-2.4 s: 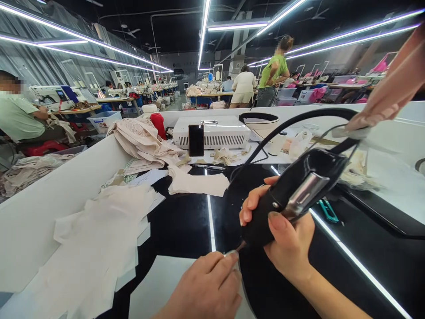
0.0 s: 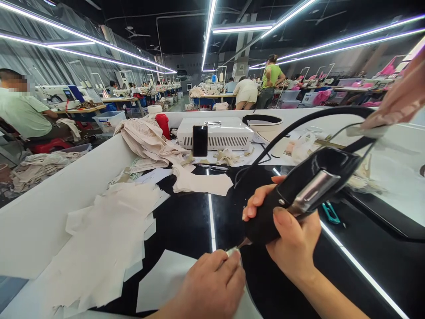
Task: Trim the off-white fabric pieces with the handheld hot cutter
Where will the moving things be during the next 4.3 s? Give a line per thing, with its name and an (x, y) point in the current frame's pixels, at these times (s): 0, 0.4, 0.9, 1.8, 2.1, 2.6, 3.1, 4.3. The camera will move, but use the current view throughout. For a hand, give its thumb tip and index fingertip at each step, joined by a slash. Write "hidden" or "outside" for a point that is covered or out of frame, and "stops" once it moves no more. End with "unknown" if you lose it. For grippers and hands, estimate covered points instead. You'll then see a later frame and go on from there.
black handheld hot cutter: (302, 193) (351, 212) (365, 220) (355, 216) (355, 222) (355, 219) (372, 226) (329, 214)
off-white fabric piece: (174, 279) (192, 262) (184, 261) stops
left hand: (238, 273)/(240, 269) (222, 250)/(226, 243) (267, 311)/(255, 275) (257, 305)/(249, 271) (259, 305)/(251, 271) (257, 307)/(251, 271) (256, 305)/(253, 271) (252, 294)/(247, 282)
right hand: (270, 204)/(273, 185) (310, 223)/(306, 196) (318, 228)/(317, 201) (314, 224)/(315, 201) (313, 230)/(312, 202) (311, 226)/(314, 202) (318, 230)/(319, 206) (283, 220)/(290, 200)

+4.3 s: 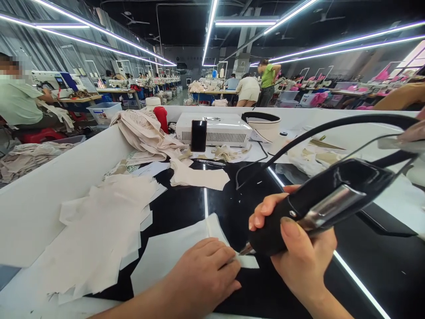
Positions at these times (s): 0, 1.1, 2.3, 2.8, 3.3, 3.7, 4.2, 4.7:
black handheld hot cutter: (320, 206) (333, 218) (324, 190) (294, 195) (275, 193) (275, 195) (274, 204) (280, 214)
off-white fabric piece: (178, 252) (177, 250) (215, 258) (204, 268) (198, 270) (198, 273) (199, 276) (198, 280)
left hand: (243, 282)/(239, 271) (240, 277)/(239, 264) (206, 251)/(206, 264) (217, 268)/(224, 247) (211, 269)/(217, 245) (214, 274)/(216, 252) (212, 269)/(223, 249) (213, 273)/(225, 245)
right hand: (277, 211)/(284, 193) (286, 222)/(288, 200) (287, 192)/(295, 183) (260, 198)/(273, 198) (246, 199)/(257, 201) (242, 201)/(252, 198) (240, 210)/(250, 206) (241, 220)/(251, 214)

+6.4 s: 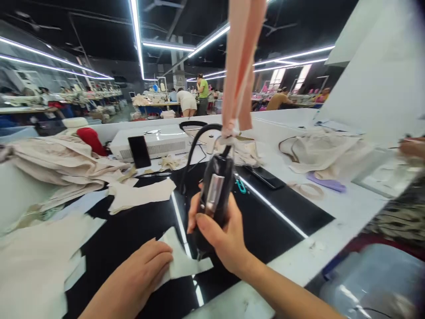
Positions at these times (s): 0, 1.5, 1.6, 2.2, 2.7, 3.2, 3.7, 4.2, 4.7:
black handheld hot cutter: (214, 197) (235, 208) (231, 204) (198, 178) (197, 179) (202, 184) (207, 182) (204, 190) (211, 192)
right hand: (185, 212)/(203, 205) (211, 221)/(212, 201) (208, 214)/(210, 196) (173, 191)/(183, 179) (172, 192)/(181, 180) (177, 196)/(186, 182) (179, 196)/(189, 182) (179, 203)/(187, 186) (183, 206)/(191, 189)

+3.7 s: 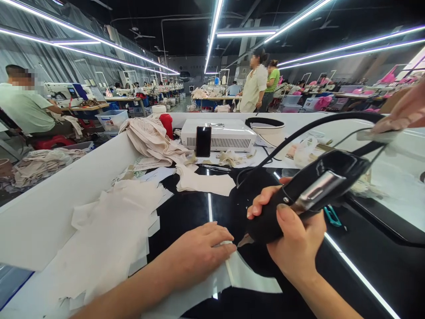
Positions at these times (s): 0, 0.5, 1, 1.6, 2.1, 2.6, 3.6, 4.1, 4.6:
black handheld hot cutter: (307, 193) (303, 203) (317, 209) (380, 234) (406, 252) (341, 227) (339, 203) (380, 191) (380, 191)
off-white fabric piece: (216, 276) (214, 278) (215, 278) (217, 266) (199, 259) (196, 259) (219, 268) (213, 252) (206, 183)
left hand: (226, 252)/(235, 252) (225, 260)/(232, 263) (223, 261)/(233, 264) (231, 263)/(241, 268) (236, 280)/(245, 279) (230, 276)/(246, 278) (228, 253)/(229, 258) (222, 212)/(225, 216) (194, 163)/(192, 162)
right hand: (271, 199)/(279, 186) (271, 206)/(277, 190) (277, 212)/(283, 195) (317, 232)/(322, 209) (300, 237)/(327, 232) (272, 224)/(292, 222) (294, 216)/(312, 197) (219, 253)/(210, 241) (226, 177)/(221, 177)

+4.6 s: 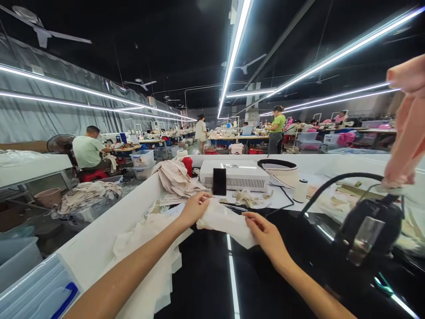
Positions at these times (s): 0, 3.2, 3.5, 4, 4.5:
off-white fabric piece: hidden (222, 292) (219, 290) (237, 295) (230, 291)
left hand: (213, 200)/(211, 199) (238, 262)/(224, 267) (234, 257)/(222, 266) outside/(235, 311) outside

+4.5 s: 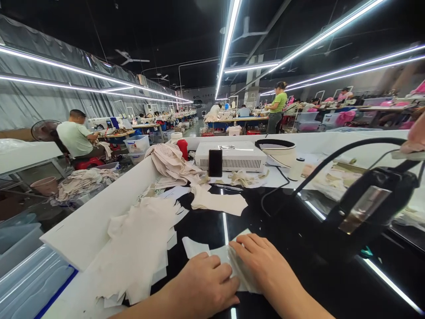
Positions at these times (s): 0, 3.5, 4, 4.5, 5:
black handheld hot cutter: (369, 208) (369, 208) (369, 208) (369, 208) (343, 213)
left hand: (239, 298)/(230, 286) (230, 276)/(240, 281) (232, 277)/(242, 282) (248, 291)/(247, 290) (262, 305)/(251, 307)

